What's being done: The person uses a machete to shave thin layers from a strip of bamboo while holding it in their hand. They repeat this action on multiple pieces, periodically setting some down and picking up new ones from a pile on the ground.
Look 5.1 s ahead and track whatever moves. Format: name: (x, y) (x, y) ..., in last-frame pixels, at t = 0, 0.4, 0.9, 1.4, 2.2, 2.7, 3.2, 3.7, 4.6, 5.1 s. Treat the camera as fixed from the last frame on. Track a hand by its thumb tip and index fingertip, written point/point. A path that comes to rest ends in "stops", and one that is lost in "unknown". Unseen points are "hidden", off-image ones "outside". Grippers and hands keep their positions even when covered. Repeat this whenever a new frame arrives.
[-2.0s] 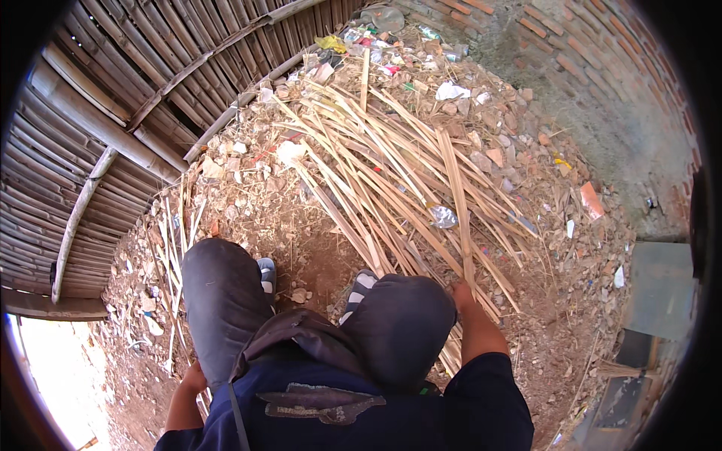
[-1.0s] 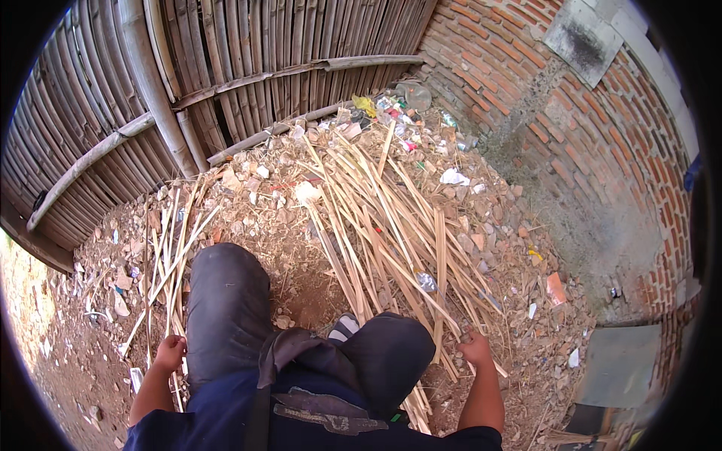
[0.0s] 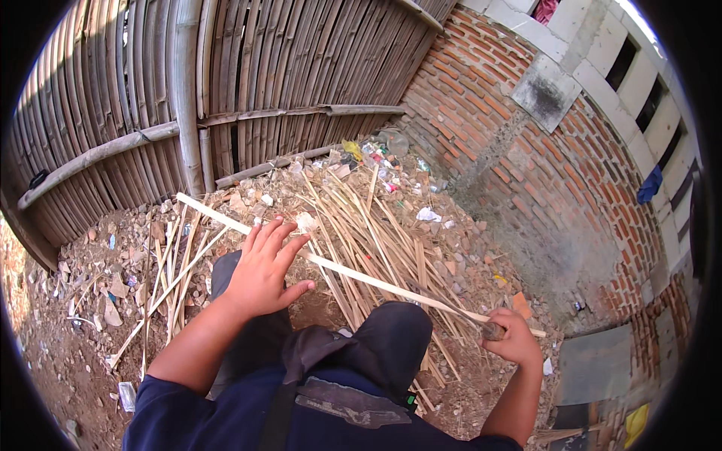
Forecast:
long pale bamboo strip: (352, 274) (301, 301) (287, 278) (289, 281) (279, 279) (278, 277) (280, 282) (279, 284) (279, 287) (275, 289)
machete with wooden handle: (460, 315) (426, 268) (320, 240) (297, 270) (287, 255) (287, 259) (301, 238) (304, 238) (298, 249) (307, 240)
left hand: (308, 281)/(302, 238) (264, 315)/(247, 307) (233, 328)/(221, 339) (232, 327)/(219, 335) (228, 329)/(217, 337) (227, 327)/(216, 336) (228, 325)/(216, 333) stops
right hand: (481, 346)/(489, 330) (455, 313)/(464, 300) (360, 272)/(368, 262) (342, 292)/(347, 282) (333, 284)/(330, 275) (332, 287)/(330, 275) (337, 275)/(335, 261) (336, 274)/(338, 266) (337, 280)/(338, 271) (339, 276)/(343, 266)

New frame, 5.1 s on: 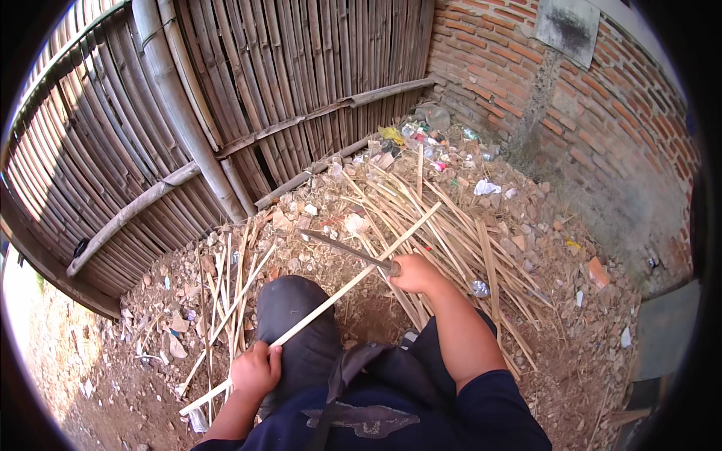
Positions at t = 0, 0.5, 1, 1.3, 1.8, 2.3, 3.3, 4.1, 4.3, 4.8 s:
machete with wooden handle: (349, 249) (350, 250) (336, 266) (333, 274) (343, 254) (343, 258) (341, 257) (341, 260) (342, 255) (360, 243)
right hand: (389, 282)/(393, 269) (393, 279)/(398, 267) (387, 284)/(388, 272) (380, 291)/(379, 276) (386, 281)/(390, 270) (385, 282)/(391, 272) (385, 283)/(389, 273) (387, 283)/(390, 272) (388, 282)/(390, 272) (405, 274)/(408, 265)

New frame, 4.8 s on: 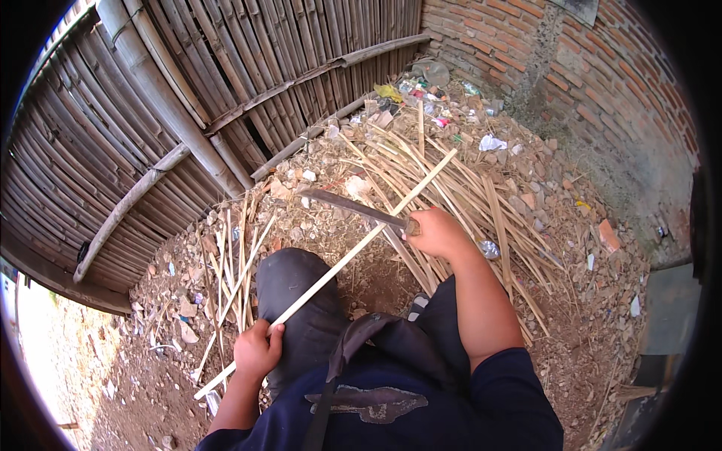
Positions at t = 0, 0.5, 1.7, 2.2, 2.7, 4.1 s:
machete with wooden handle: (359, 207) (354, 225) (352, 220) (356, 221) (356, 222) (350, 226)
right hand: (409, 239)/(412, 228) (405, 249)/(410, 241) (404, 255)/(407, 243) (404, 252)/(406, 237) (406, 251)/(405, 236) (405, 252)/(409, 242)

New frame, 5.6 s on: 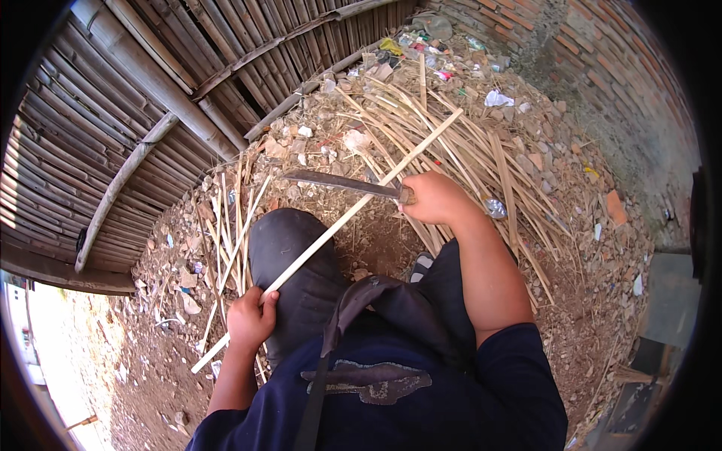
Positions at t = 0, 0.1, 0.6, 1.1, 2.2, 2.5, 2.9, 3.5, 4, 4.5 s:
machete with wooden handle: (346, 183) (345, 183) (345, 182) (345, 183) (353, 174) (333, 211) (339, 199) (357, 170) (350, 171) (357, 162)
right hand: (404, 210)/(410, 195) (404, 210)/(409, 195) (404, 211)/(410, 198) (403, 211)/(410, 199) (406, 209)/(408, 196) (404, 224)/(406, 210) (405, 221)/(404, 205) (410, 206)/(413, 189) (408, 207)/(410, 193) (412, 201)/(412, 179)

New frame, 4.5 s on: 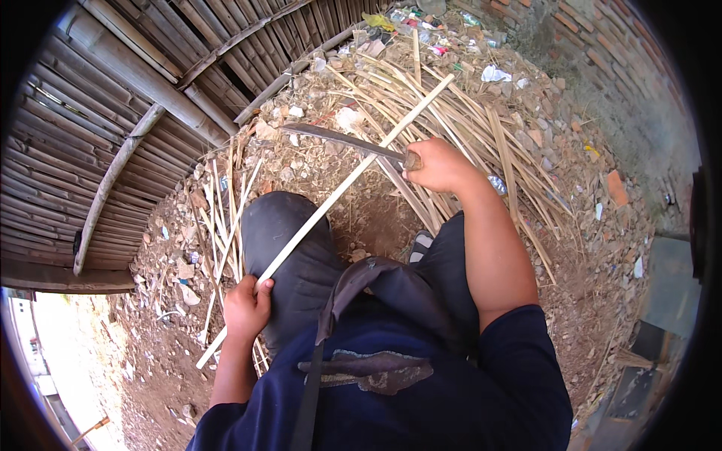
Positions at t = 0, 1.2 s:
machete with wooden handle: (349, 140) (338, 160)
right hand: (408, 178)/(407, 156) (402, 188)/(404, 175)

